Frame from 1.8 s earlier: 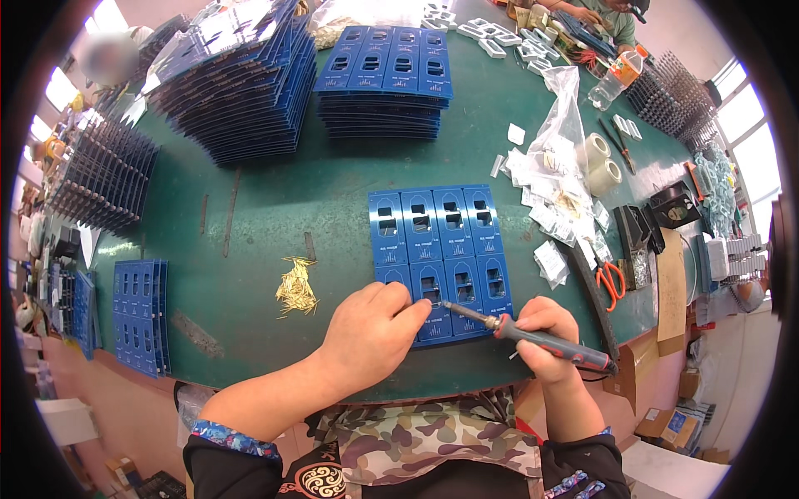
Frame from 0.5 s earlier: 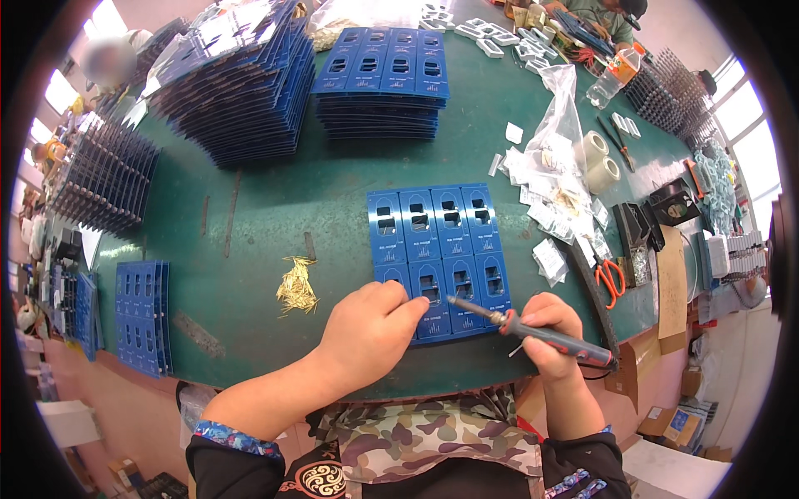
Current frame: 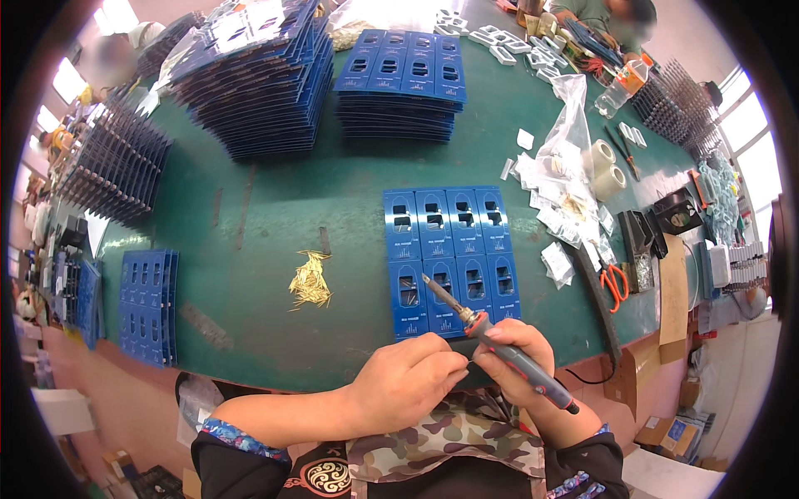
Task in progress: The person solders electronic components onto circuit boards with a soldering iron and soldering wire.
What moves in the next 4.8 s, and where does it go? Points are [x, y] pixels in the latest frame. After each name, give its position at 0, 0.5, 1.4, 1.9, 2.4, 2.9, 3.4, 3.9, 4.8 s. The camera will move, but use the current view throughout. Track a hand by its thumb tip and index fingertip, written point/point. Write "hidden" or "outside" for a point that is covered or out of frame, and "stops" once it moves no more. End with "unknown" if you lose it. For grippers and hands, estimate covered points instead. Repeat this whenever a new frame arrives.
grey and red soldering iron: [499, 344] [505, 316] [500, 319] [501, 322] [504, 325] [506, 327] [508, 330] [504, 334] [504, 335]
thin solder wire: [469, 362] [399, 289] [405, 290] [405, 291] [406, 291] [405, 291] [410, 301] stops
left hand: [457, 376]/[460, 364] [385, 302]/[389, 291] [390, 302]/[394, 292] [391, 304]/[395, 293] [391, 303]/[395, 293] [392, 305]/[395, 294] [394, 314]/[400, 303] stops
right hand: [476, 363]/[488, 336] [492, 327]/[493, 306] [490, 330]/[494, 312] [491, 332]/[496, 314] unknown

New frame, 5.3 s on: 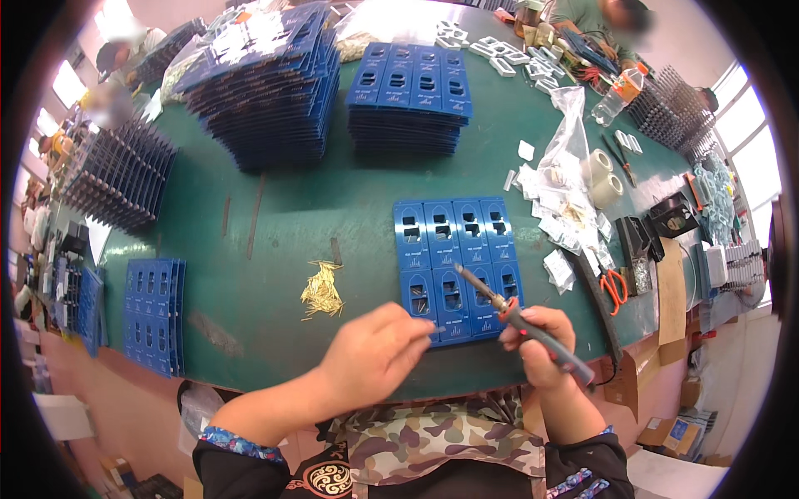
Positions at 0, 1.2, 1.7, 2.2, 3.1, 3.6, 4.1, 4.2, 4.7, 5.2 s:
grey and red soldering iron: [526, 324] [546, 344] [580, 321] [565, 310] [560, 315] [561, 317] [560, 316] [565, 313] [559, 297] [557, 297]
thin solder wire: [438, 329] [437, 233] [480, 274] [483, 274] [484, 278] [485, 279] [486, 279] [486, 277] [483, 260] [485, 261]
blue circuit board panel: [459, 267] [448, 288] [452, 310] stops
left hand: [423, 342]/[427, 330] [431, 231]/[425, 227] [463, 288]/[471, 275] stops
right hand: [516, 348]/[523, 316] [533, 341]/[538, 313] [573, 331]/[574, 308] [560, 315]/[561, 301] [553, 322]/[556, 308] [552, 326]/[556, 310] [552, 326]/[556, 310] [556, 324]/[559, 308] [551, 304]/[555, 290] [550, 306]/[554, 291]

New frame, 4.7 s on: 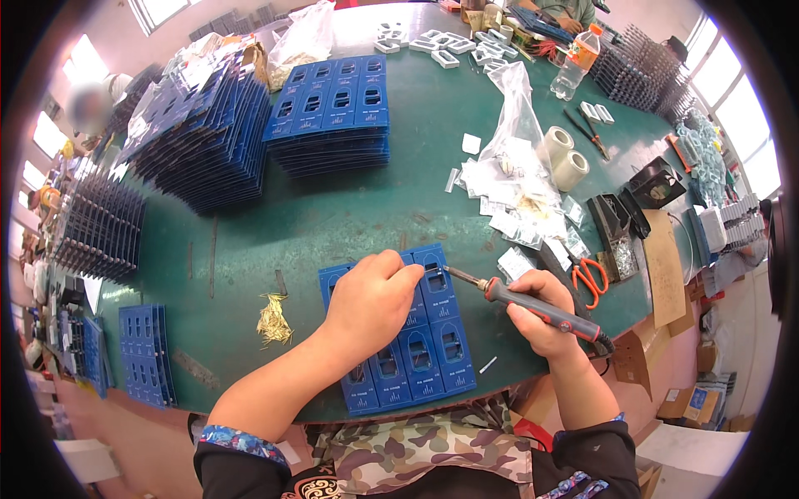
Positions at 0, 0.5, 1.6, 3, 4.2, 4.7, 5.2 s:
grey and red soldering iron: [519, 299] [517, 300] [518, 305] [519, 304] [657, 431] [655, 451] [651, 471]
thin solder wire: [427, 271] [430, 271] [433, 275] [432, 274] [365, 296] [329, 327] [340, 338]
left hand: [409, 283]/[417, 271] [412, 284]/[420, 272] [414, 287]/[423, 277] [414, 285]/[421, 275] [352, 314]/[354, 302] [319, 346]/[319, 335] [327, 349]/[332, 338]
right hand: [511, 308]/[514, 292] [509, 310]/[512, 294] [509, 316]/[514, 298] [510, 316]/[515, 297] [691, 456]/[677, 433] unknown

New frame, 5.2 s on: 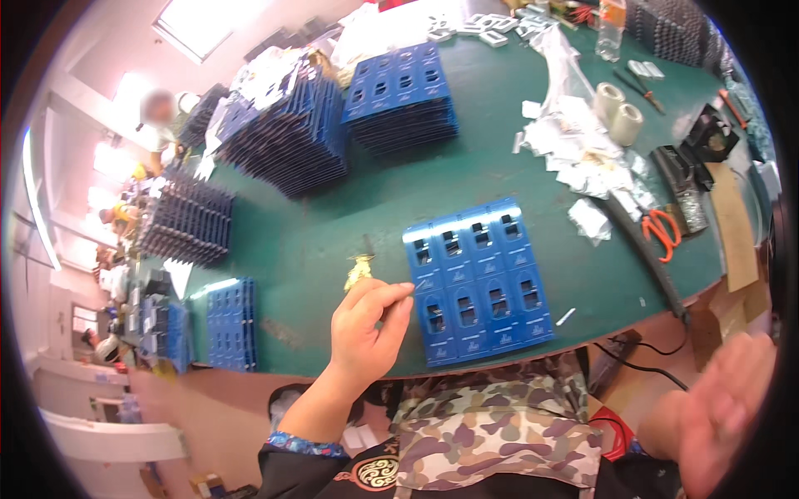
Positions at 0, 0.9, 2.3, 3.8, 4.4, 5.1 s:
grey and red soldering iron: [724, 428] [589, 264] [575, 271] [562, 255] stops
thin solder wire: [417, 287] [480, 265] hidden [478, 239] stops
left hand: [405, 299]/[409, 286] [469, 284]/[473, 272] unknown
right hand: [714, 431]/[721, 421] [576, 300]/[578, 250] [571, 287]/[573, 267] [561, 271]/[556, 251] [566, 271]/[564, 250] [560, 276]/[559, 257]

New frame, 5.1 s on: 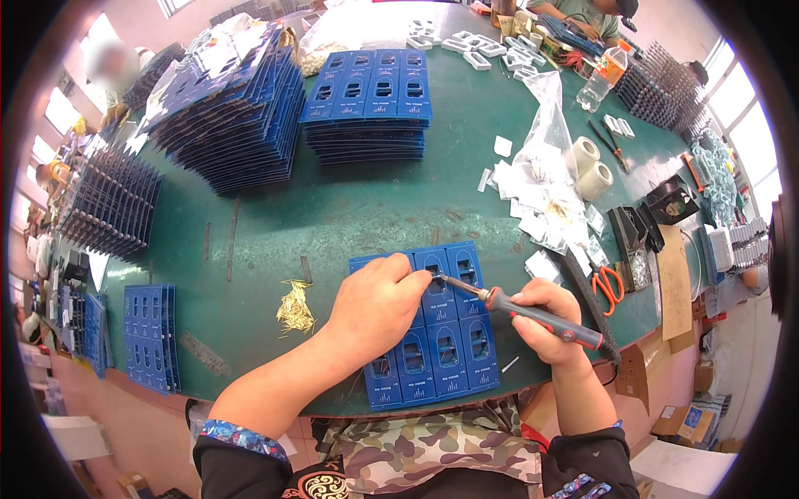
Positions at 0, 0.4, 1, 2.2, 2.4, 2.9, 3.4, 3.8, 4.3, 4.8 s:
grey and red soldering iron: [519, 308] [516, 310] [526, 305] [493, 340] [511, 318] [500, 322] [497, 322] [506, 321] [507, 317] [508, 314]
thin solder wire: [433, 277] [433, 277] [436, 275] [469, 363] [434, 327] [402, 296] [404, 296] [403, 296] [406, 296] [400, 286]
left hand: [419, 290]/[423, 280] [417, 289]/[423, 279] [420, 289]/[425, 277] [458, 380]/[460, 366] [416, 342]/[422, 330] [387, 312]/[389, 300] [389, 309]/[392, 299] [389, 313]/[391, 302] [391, 311]/[394, 301] [385, 302]/[388, 291]
right hand: [513, 323]/[515, 305] [511, 323]/[513, 305] [521, 320]/[523, 300] [473, 362]/[480, 335] [495, 346]/[504, 310] [497, 334]/[500, 316] [494, 335]/[493, 318] [501, 333]/[502, 316] unknown

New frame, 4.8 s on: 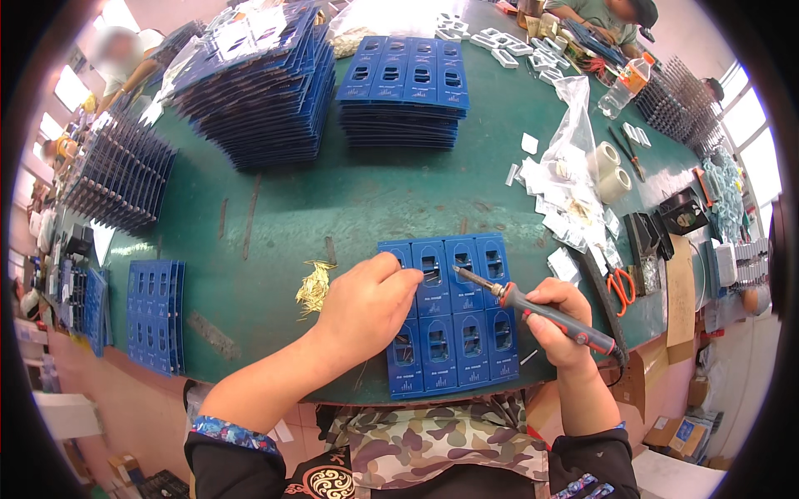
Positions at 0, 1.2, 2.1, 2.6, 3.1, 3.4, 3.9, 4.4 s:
grey and red soldering iron: [531, 307] [530, 313] [527, 294] [517, 298] [516, 299] [522, 299] [516, 301] [516, 303]
right hand: [527, 322]/[528, 303] [525, 322]/[515, 308] [525, 309]/[525, 289] [512, 314]/[514, 293] [514, 313]/[514, 293] [519, 311]/[518, 291] [512, 316]/[512, 296] [511, 317]/[513, 297]

